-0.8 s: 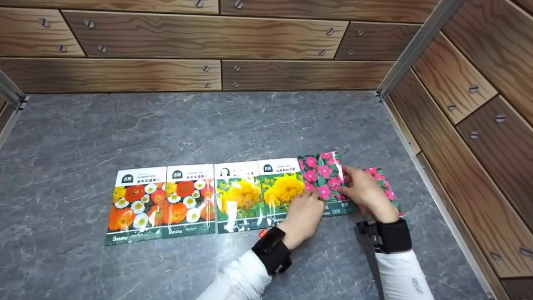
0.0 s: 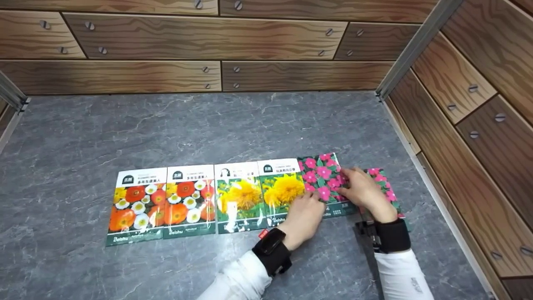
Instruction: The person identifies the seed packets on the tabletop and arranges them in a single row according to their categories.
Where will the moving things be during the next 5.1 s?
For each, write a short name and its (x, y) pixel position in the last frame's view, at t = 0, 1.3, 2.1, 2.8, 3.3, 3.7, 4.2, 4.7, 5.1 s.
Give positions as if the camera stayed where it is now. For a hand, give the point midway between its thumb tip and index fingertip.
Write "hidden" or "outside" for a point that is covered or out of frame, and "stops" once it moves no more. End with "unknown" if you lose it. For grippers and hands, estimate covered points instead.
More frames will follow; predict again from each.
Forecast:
pink flower seed packet: (379, 194) (374, 200) (386, 178) (326, 171) (316, 172) (315, 169) (341, 166) (365, 163) (373, 169)
left hand: (324, 214) (288, 181) (286, 176) (302, 171) (303, 177) (303, 175) (330, 173) (362, 195) (371, 206)
right hand: (344, 182) (387, 191) (406, 165) (348, 162) (338, 165) (341, 165) (365, 165) (387, 163) (394, 168)

